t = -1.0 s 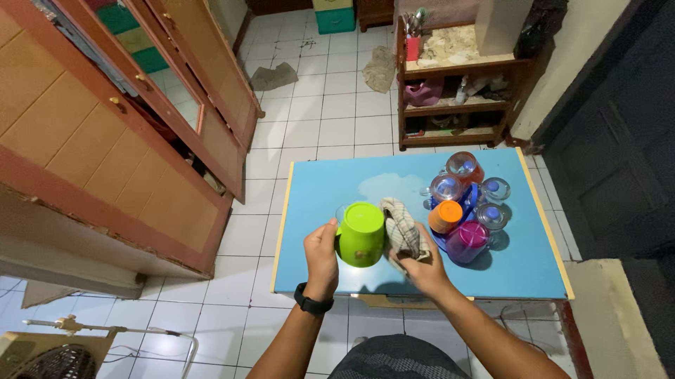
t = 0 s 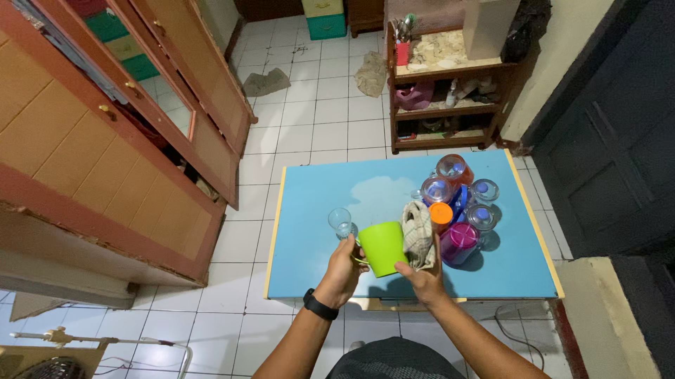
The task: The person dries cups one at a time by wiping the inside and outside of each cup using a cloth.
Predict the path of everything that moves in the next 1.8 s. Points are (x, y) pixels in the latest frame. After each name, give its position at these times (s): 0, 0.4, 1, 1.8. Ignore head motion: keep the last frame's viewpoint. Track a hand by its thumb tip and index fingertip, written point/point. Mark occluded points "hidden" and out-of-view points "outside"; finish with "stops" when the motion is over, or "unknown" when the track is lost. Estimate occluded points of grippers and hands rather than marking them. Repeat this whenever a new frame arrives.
lime green plastic mug: (382, 248) (363, 240) (372, 239) (379, 242)
beige checkered cloth: (418, 235) (397, 251) (403, 245) (406, 270)
left hand: (349, 235)/(359, 243) (335, 227)/(339, 239) (347, 232)/(350, 242) (354, 240)/(360, 252)
right hand: (401, 263)/(417, 225) (398, 269)/(406, 244) (407, 268)/(398, 242) (423, 289)/(408, 266)

